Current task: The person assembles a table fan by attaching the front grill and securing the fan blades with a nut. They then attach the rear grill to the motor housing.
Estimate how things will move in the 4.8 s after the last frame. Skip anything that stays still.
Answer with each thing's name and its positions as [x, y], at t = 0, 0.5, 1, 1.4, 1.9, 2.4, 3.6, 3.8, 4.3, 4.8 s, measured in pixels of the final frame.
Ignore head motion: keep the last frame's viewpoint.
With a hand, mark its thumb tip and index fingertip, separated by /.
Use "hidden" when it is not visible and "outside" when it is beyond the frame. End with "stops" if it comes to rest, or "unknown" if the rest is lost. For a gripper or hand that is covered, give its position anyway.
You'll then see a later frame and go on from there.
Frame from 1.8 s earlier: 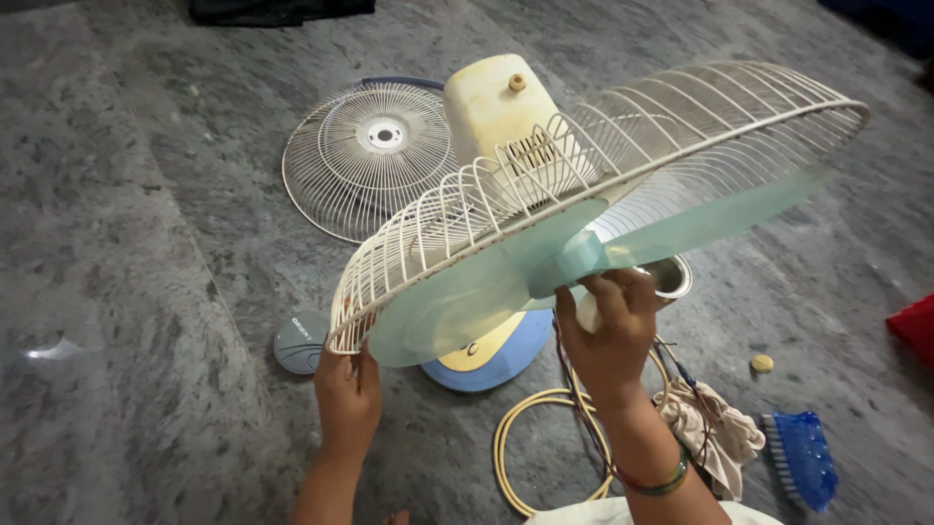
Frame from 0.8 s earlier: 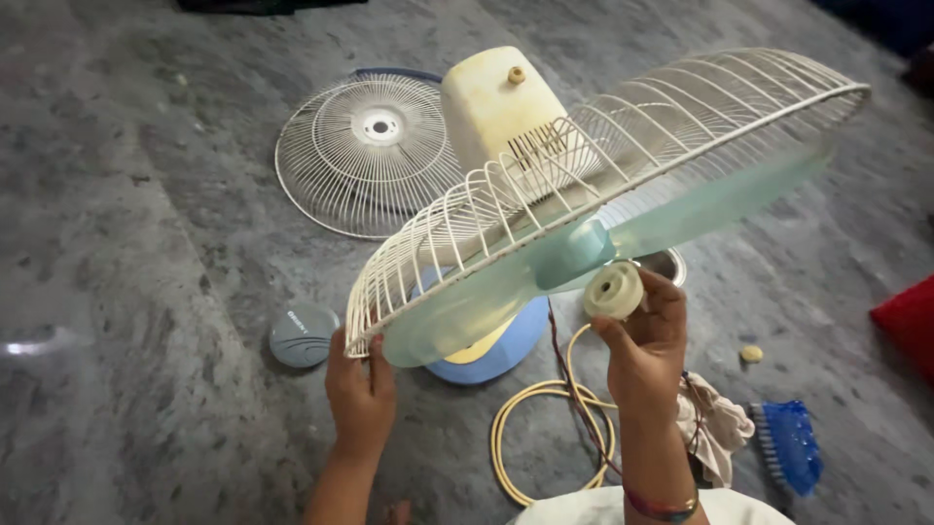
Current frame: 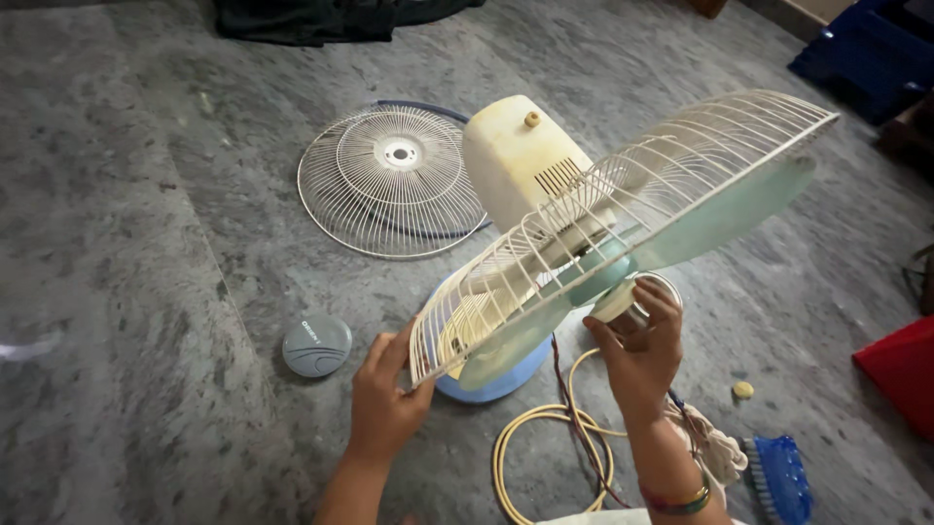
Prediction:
table fan with white wire grill and pale blue blades: [572, 241] [577, 242] [574, 241] [573, 244] [570, 243] [568, 239] [566, 245] [565, 242] [602, 243] [602, 243]
round cream plastic blade nut: [614, 300] [614, 300] [614, 299] [608, 297] [609, 293] [608, 294] [606, 299] [607, 295] [601, 307] [617, 280]
left hand: [430, 363]/[419, 315] [430, 368]/[423, 324] [433, 371]/[420, 322] [429, 369]/[420, 323] [426, 370]/[417, 324] [420, 371]/[415, 332] [417, 375]/[412, 337] [418, 373]/[413, 340] [427, 408]/[352, 391] outside/[639, 505]
right hand: [589, 323]/[634, 289] [597, 327]/[635, 287] [596, 324]/[632, 289] [590, 317]/[622, 285] [590, 316]/[644, 302] [602, 312]/[633, 281] [604, 308]/[624, 280] [597, 311]/[635, 286] [578, 322]/[629, 293] [592, 299]/[639, 270]

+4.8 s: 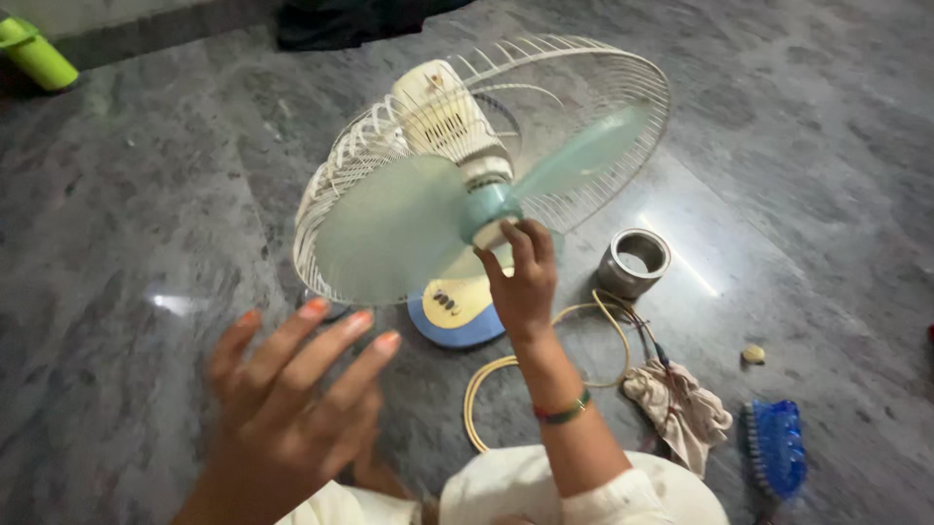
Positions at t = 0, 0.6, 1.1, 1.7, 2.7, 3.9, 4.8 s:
table fan with white wire grill and pale blue blades: [474, 182] [474, 182] [474, 182] [474, 182] [436, 195] stops
round cream plastic blade nut: [495, 232] [503, 240] [477, 242] [472, 269] stops
left hand: [367, 380]/[383, 348] outside/[258, 487] [240, 507]/[311, 409] [372, 250]/[349, 157] [436, 261]/[432, 215] [432, 258]/[430, 221] [462, 270]/[428, 231]
right hand: [481, 250]/[506, 221] [483, 249]/[518, 224] [460, 261]/[489, 232] [460, 287]/[481, 258] [456, 291]/[468, 264] [457, 286]/[479, 263] [480, 272]/[490, 260]

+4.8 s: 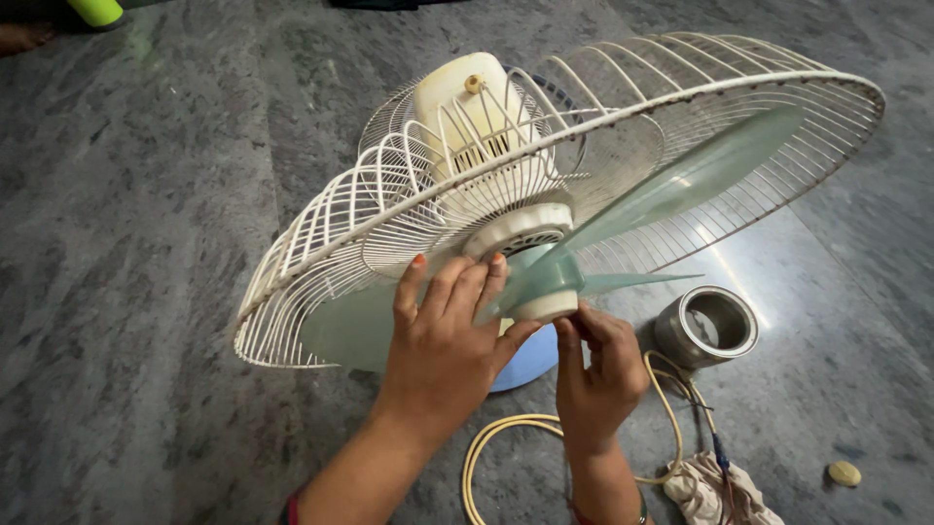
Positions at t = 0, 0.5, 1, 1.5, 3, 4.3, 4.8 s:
left hand: [536, 326]/[495, 260] [536, 317]/[494, 265] [532, 317]/[494, 271] [532, 324]/[498, 285] [534, 332]/[493, 276] [528, 327]/[492, 287] [526, 327]/[493, 289]
right hand: [563, 320]/[580, 307] [534, 333]/[567, 302] [530, 332]/[568, 308] [527, 327]/[571, 302] [536, 331]/[563, 310] [537, 327]/[562, 306] [530, 331]/[571, 320]

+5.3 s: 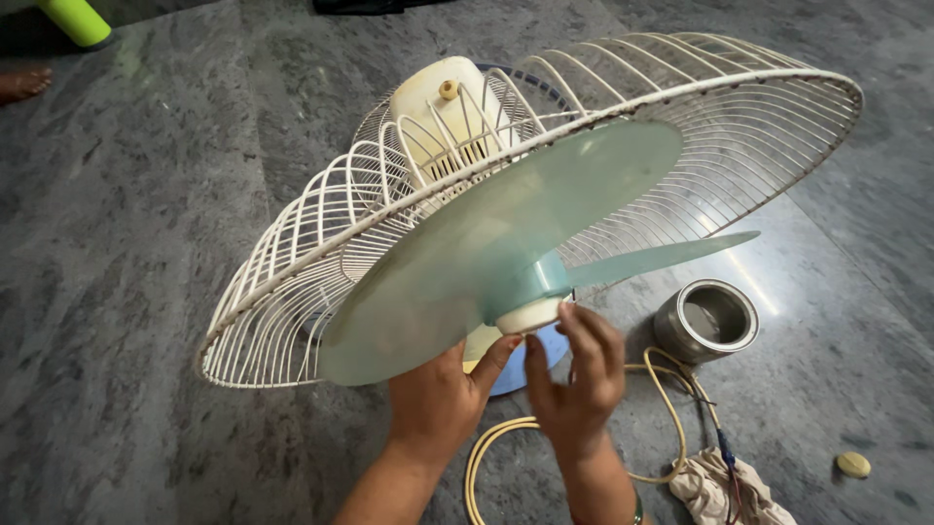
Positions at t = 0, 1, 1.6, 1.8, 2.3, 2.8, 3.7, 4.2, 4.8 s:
left hand: [521, 341]/[477, 300] [516, 333]/[476, 299] [524, 343]/[480, 301] [517, 338]/[474, 298] [516, 335]/[475, 298] [520, 341]/[476, 308] [524, 353]/[484, 315] [511, 357]/[477, 321] [507, 347]/[471, 315]
right hand: [536, 336]/[565, 306] [524, 331]/[563, 312] [521, 331]/[566, 306] [517, 336]/[566, 312] [531, 330]/[550, 321] [521, 334]/[558, 314] [532, 332]/[540, 323] [517, 371]/[505, 359] [551, 340]/[564, 312]

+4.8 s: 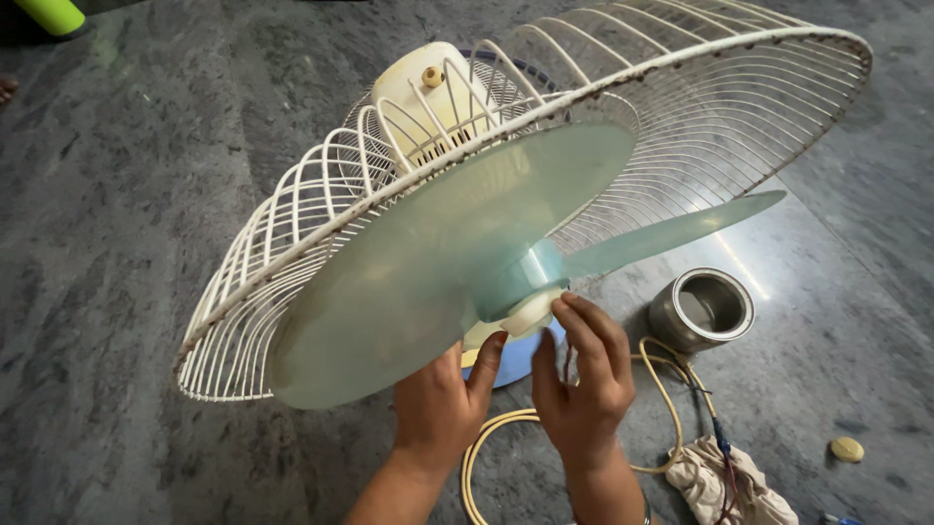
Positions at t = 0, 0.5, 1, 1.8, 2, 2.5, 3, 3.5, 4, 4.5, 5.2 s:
left hand: [504, 339]/[466, 307] [484, 337]/[470, 319] [490, 349]/[480, 307] [494, 353]/[486, 313] [493, 349]/[483, 315] [495, 349]/[482, 309] [494, 351]/[485, 311] [493, 350]/[482, 313] stops
right hand: [548, 331]/[561, 303] [509, 327]/[568, 294] [519, 337]/[580, 290] [514, 322]/[576, 285] [508, 318]/[571, 288] [508, 324]/[570, 287] [532, 321]/[549, 310] [540, 320]/[570, 289] [517, 332]/[568, 288] [520, 326]/[540, 310] [522, 322]/[574, 288]

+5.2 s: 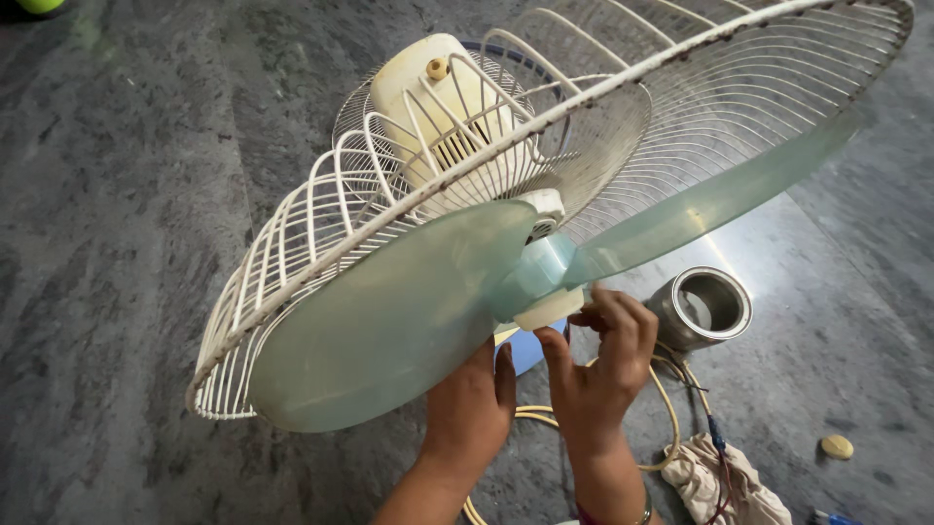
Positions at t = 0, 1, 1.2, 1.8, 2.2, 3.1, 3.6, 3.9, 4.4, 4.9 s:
right hand: [539, 324]/[592, 290] [575, 309]/[614, 299] [569, 316]/[590, 304] [567, 319]/[608, 308] [554, 321]/[571, 316] [567, 311]/[600, 292] [531, 329]/[595, 292] [559, 313]/[583, 299] [536, 324]/[563, 311] [560, 310]/[589, 292]

